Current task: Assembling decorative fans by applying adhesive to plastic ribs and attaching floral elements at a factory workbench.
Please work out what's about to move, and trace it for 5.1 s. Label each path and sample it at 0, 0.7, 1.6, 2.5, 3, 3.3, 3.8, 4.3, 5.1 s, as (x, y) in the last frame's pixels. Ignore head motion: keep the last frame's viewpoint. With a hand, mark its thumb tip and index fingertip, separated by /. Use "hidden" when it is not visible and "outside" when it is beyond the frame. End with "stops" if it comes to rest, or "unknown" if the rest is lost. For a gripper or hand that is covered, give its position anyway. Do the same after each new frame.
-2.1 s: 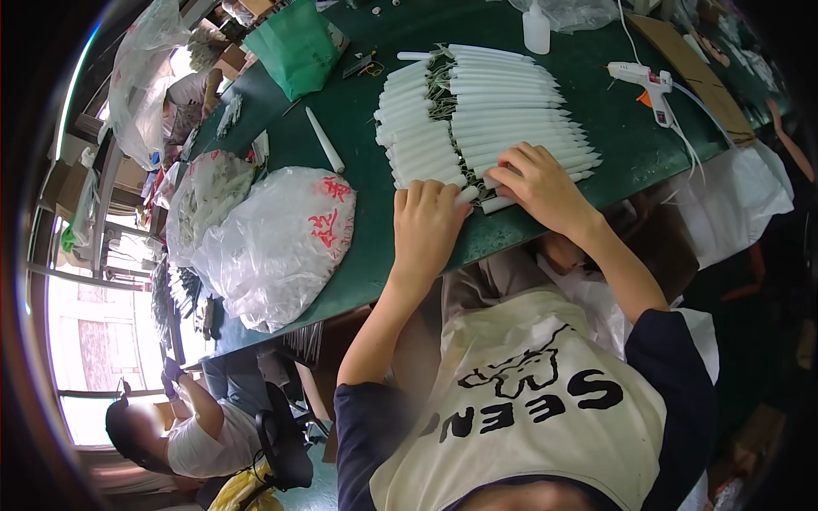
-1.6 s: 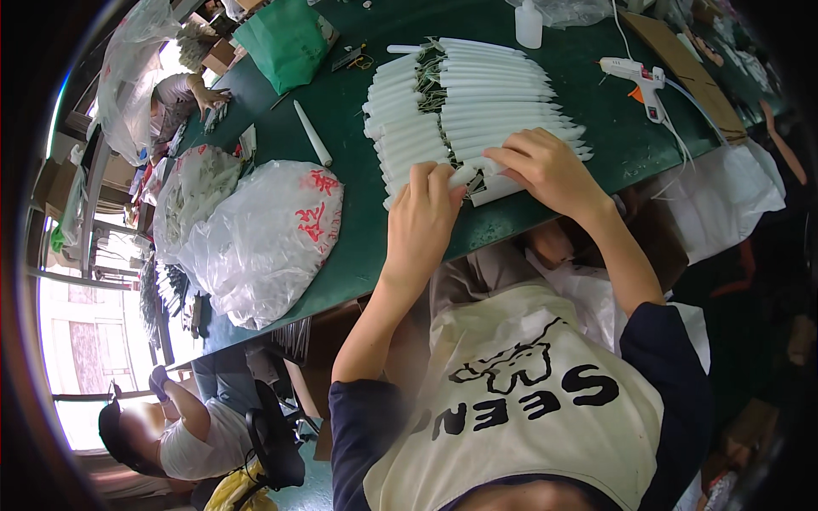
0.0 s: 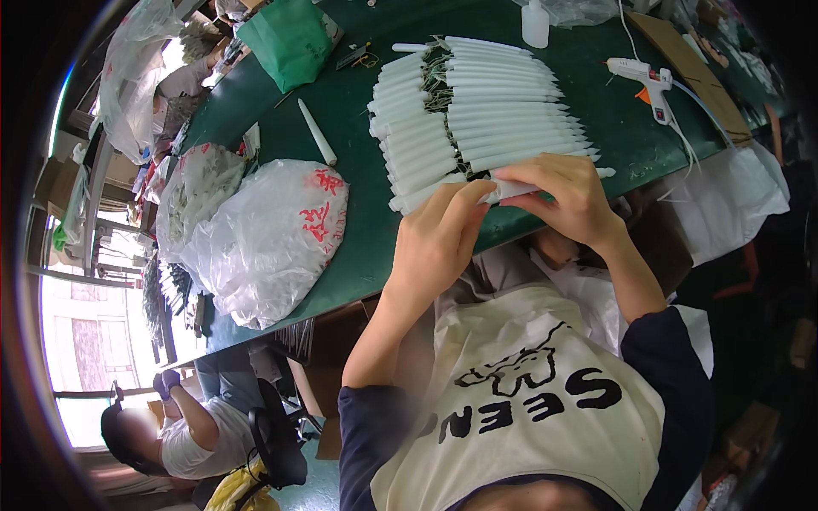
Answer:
white taper candle: (511, 189) (520, 187) (513, 184) (512, 195) (532, 211) (535, 219) (535, 222) (488, 189) (305, 136)
left hand: (483, 209)/(486, 183) (482, 215)/(470, 189) (483, 219)/(466, 197) (485, 219)/(475, 198) (490, 235)/(485, 213) (490, 239)/(486, 218) (482, 246)/(484, 224) (452, 212)/(441, 196) (321, 141)/(313, 135)
right hand: (510, 198)/(502, 173) (509, 192)/(501, 180) (504, 194)/(498, 180) (505, 210)/(496, 188) (514, 226)/(503, 207) (512, 232)/(502, 211) (509, 239)/(500, 220) (487, 206)/(475, 187) (520, 196)/(519, 191)

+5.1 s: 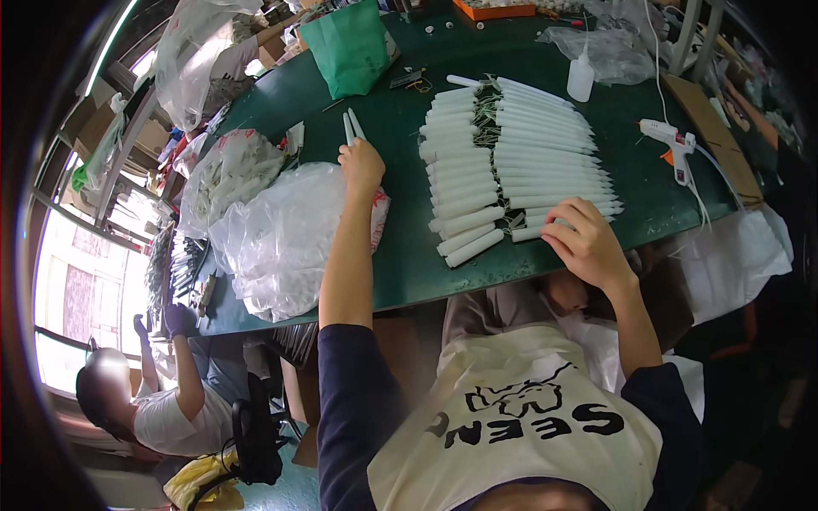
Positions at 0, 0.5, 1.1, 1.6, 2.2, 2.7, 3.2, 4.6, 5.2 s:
white taper candle: (351, 144) (366, 131) (371, 126) (387, 130) stops
white taper candle: hidden hidden hidden (530, 203) (528, 200) (551, 202) (557, 208) (571, 249) (568, 255)
left hand: (365, 153)/(357, 145) (383, 149)/(367, 142) (380, 142)/(364, 135) (492, 217)/(487, 203) (496, 214)/(491, 198) (516, 215)/(506, 189) (519, 221)/(513, 197) (524, 261)/(523, 239) (519, 271)/(516, 253)
right hand: (549, 235)/(550, 230) (548, 237)/(551, 233) (551, 235)/(555, 231) (542, 210)/(542, 199) (533, 207)/(529, 188) (543, 213)/(541, 189) (547, 214)/(540, 191) (543, 258)/(542, 235) (536, 269)/(536, 246)

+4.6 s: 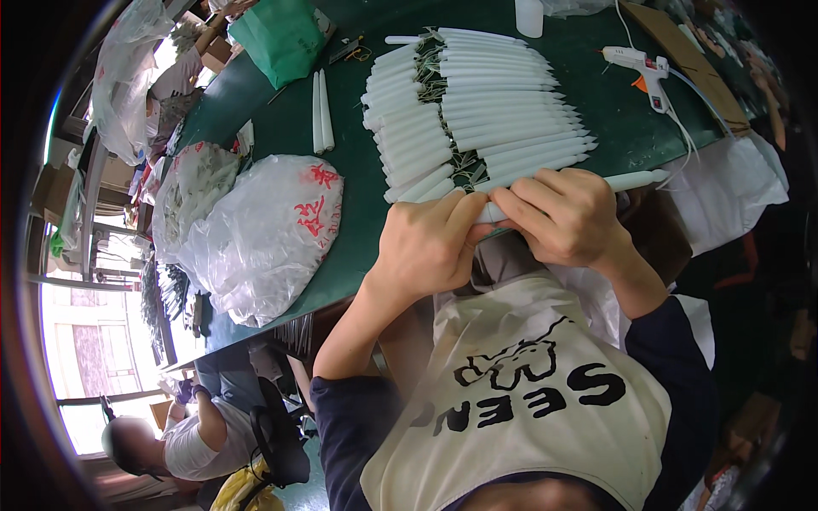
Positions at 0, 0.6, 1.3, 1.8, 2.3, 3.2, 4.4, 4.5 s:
white taper candle: (537, 201) (535, 207) (501, 189) (502, 201) (353, 104) (316, 105) (311, 116) (311, 116)
left hand: (487, 221)/(482, 198) (486, 232)/(478, 214) (456, 222)/(442, 196) (450, 224)/(449, 200) (348, 142)/(337, 135) (346, 117)/(313, 123) (443, 159)/(437, 146) (443, 158)/(438, 148)
right hand: (509, 214)/(502, 190) (505, 226)/(499, 202) (479, 207)/(466, 177) (489, 214)/(480, 195) (495, 184)/(477, 150) (512, 192)/(516, 184) (483, 156)/(475, 141) (483, 155)/(476, 140)

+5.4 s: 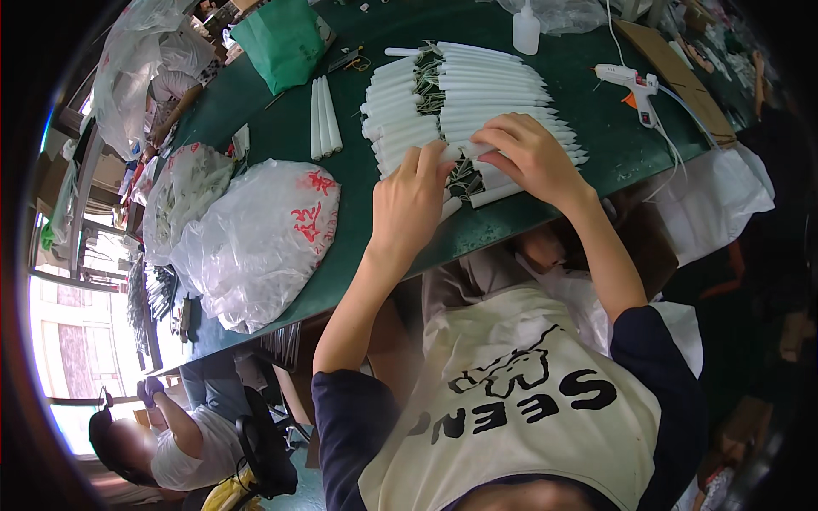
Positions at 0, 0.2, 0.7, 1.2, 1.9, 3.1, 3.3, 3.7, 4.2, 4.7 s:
white taper candle: (478, 148) (483, 155) (503, 163) (504, 165) (519, 185) (519, 208) (512, 195) (494, 192) (489, 198) (296, 102)
left hand: (451, 165)/(439, 148) (455, 167)/(443, 151) (475, 190)/(463, 168) (471, 189)/(459, 172) (472, 208)/(464, 191) (468, 233)/(465, 217) (457, 221)/(457, 199) (451, 219)/(440, 196) (445, 226)/(437, 205) (301, 117)/(293, 125)
right hand: (486, 156)/(479, 139) (491, 164)/(483, 146) (496, 168)/(488, 154) (492, 177)/(486, 159) (494, 196)/(487, 179) (492, 223)/(484, 206) (481, 214)/(476, 194) (480, 205)/(475, 181) (476, 217)/(462, 196) (492, 196)/(477, 181)

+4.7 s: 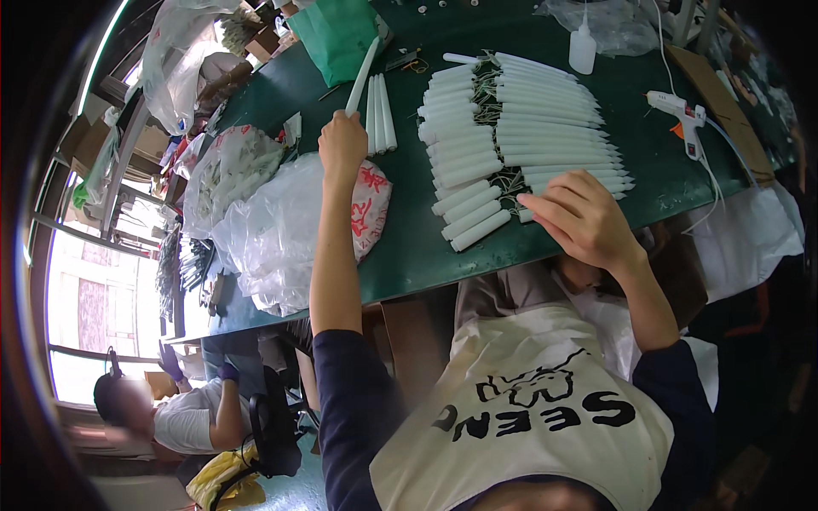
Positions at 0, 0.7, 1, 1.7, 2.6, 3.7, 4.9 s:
white taper candle: (354, 100) (365, 112) (363, 114) (374, 119) stops
white taper candle: hidden (519, 161) (519, 161) (519, 162) (549, 175) (562, 216) (565, 217)
left hand: (357, 115)/(349, 121) (391, 120)/(355, 125) (395, 123)/(353, 129) (483, 175)/(480, 160) (518, 194)/(511, 171) (525, 230)/(523, 212) (522, 232)/(514, 214)
right hand: (538, 212)/(526, 197) (553, 218)/(553, 212) (551, 198)/(548, 191) (515, 170)/(509, 153) (538, 183)/(525, 158) (542, 228)/(540, 206) (538, 230)/(540, 204)

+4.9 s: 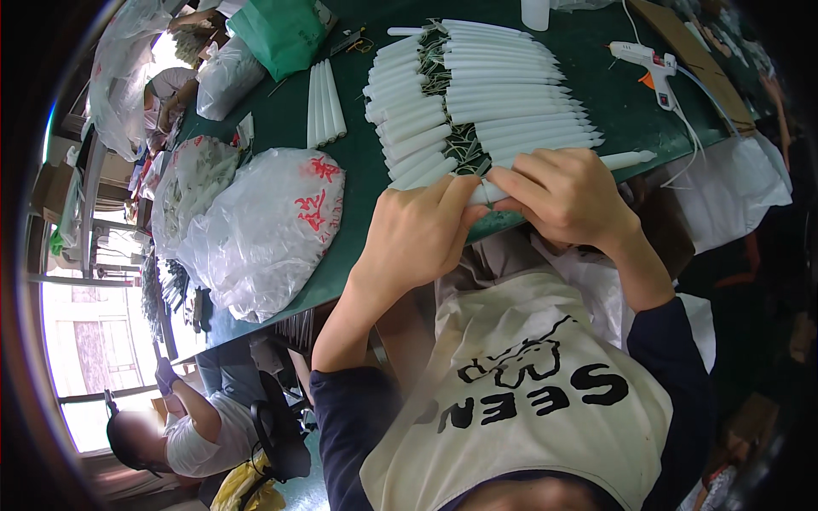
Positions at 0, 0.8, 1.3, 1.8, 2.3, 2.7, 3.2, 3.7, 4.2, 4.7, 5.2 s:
white taper candle: (527, 184) (539, 205) (533, 207) (508, 183) (506, 188) (528, 218) (508, 190) (507, 195) (503, 199) (357, 96) (291, 108)
left hand: (481, 205)/(470, 186) (492, 229)/(485, 207) (486, 232)/(480, 215) (458, 207)/(456, 181) (453, 210)/(447, 183) (465, 241)/(459, 222) (440, 204)/(440, 186) (462, 227)/(450, 201) (448, 227)/(447, 202) (347, 135)/(334, 132) (299, 120)/(291, 123)
right hand: (500, 200)/(498, 171) (510, 215)/(510, 195) (505, 227)/(504, 204) (482, 202)/(479, 174) (491, 205)/(483, 180) (508, 236)/(503, 215) (489, 215)/(488, 178) (499, 212)/(490, 188) (487, 217)/(478, 198) (493, 185)/(478, 162) (519, 187)/(517, 175)

